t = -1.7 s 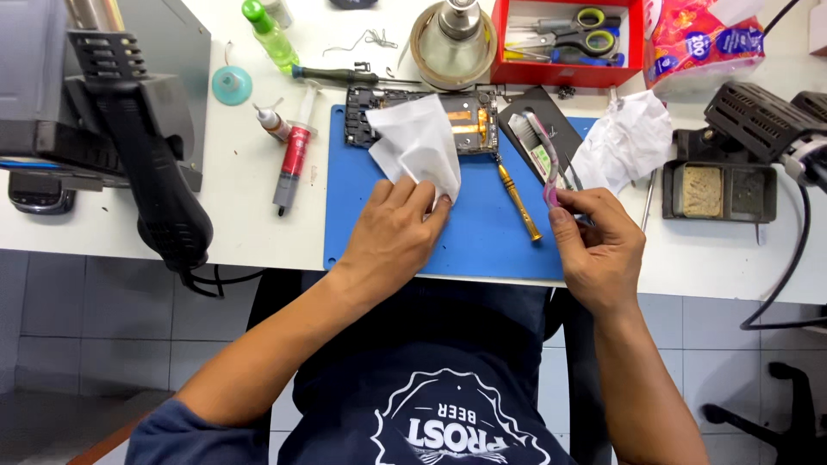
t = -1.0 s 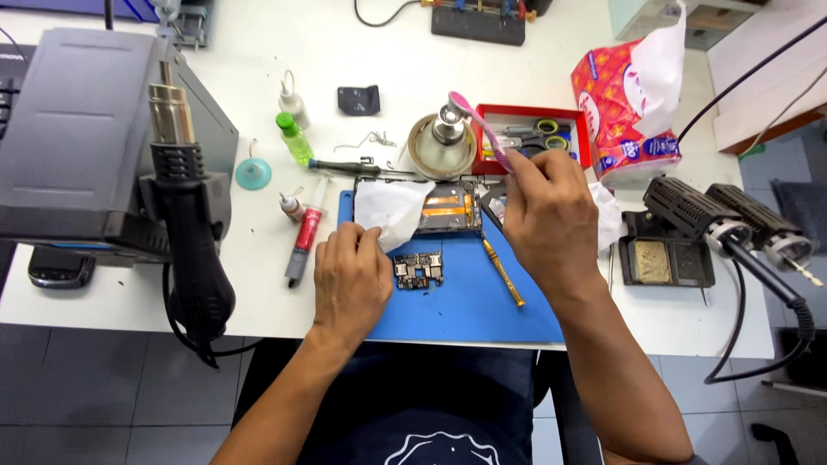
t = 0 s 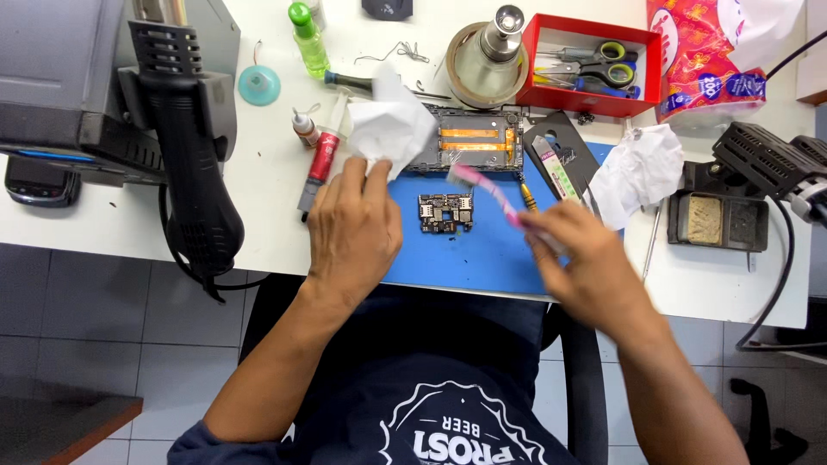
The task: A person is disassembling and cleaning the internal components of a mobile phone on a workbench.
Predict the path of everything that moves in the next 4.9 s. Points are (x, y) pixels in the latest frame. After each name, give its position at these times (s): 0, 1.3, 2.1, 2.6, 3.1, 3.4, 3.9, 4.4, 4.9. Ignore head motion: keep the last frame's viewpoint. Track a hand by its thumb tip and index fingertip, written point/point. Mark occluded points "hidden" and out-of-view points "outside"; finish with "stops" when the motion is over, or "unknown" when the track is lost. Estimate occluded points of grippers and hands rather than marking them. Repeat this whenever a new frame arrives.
pink toothbrush: (504, 204) (482, 207) (494, 209) (501, 211) (498, 222) (518, 200) (506, 216) (519, 188) (514, 187)
white tissue sheet: (389, 127) (413, 128) (421, 136) stops
left hand: (378, 193)/(389, 167) (425, 233)/(413, 170) (424, 232)/(424, 190) stops
right hand: (526, 234)/(513, 218) (536, 211)/(505, 209) (546, 207)/(519, 213) (554, 208)/(524, 212) (545, 222)/(523, 229) (572, 196)/(544, 205) (557, 204)/(534, 216) (571, 176)/(551, 191) (561, 181)/(549, 193)

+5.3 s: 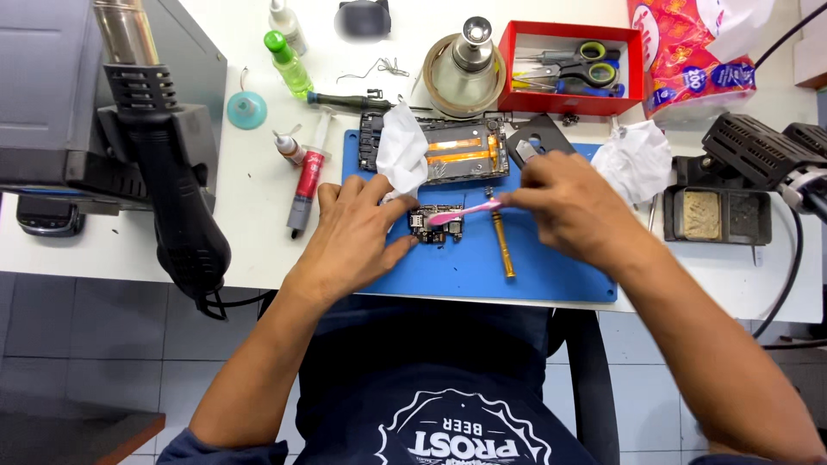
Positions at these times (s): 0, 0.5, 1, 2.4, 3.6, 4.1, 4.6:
pink toothbrush: (482, 207) (468, 200) (466, 202) (501, 214) (489, 243) (492, 248) (499, 237)
gold screwdriver: (501, 239) (501, 239) (501, 239) (515, 237) (537, 246) stops
right hand: (530, 193)/(510, 210) (516, 189)/(501, 205) (505, 190)/(499, 208) (535, 226)/(521, 223) (521, 278)/(505, 264) (540, 276)/(505, 256) (555, 238)/(516, 237)

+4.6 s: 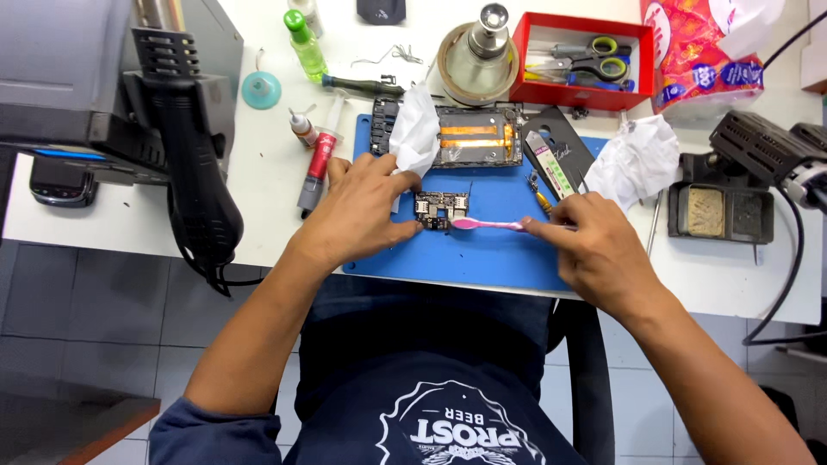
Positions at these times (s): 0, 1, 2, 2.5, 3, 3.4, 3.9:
pink toothbrush: (507, 225) (494, 213) (468, 196) (491, 222) (505, 205) (587, 155) (522, 177)
white tissue sheet: (415, 132) (414, 132) (415, 132) (414, 132) (414, 132) (446, 191) (459, 218)
small phone circuit board: (442, 209) (440, 209) (440, 213) (440, 211) (445, 204) (480, 210) hidden
left hand: (414, 226)/(413, 185) (414, 230)/(415, 189) (412, 228)/(415, 188) (414, 230)/(415, 189) (409, 229)/(414, 191) (413, 261)/(435, 176) (383, 229)/(414, 212)
right hand: (563, 227)/(523, 225) (548, 207)/(509, 210) (521, 200)/(482, 198) (544, 222)/(509, 224) (555, 207)/(523, 204) (564, 196)/(562, 170) (496, 218)/(502, 197)

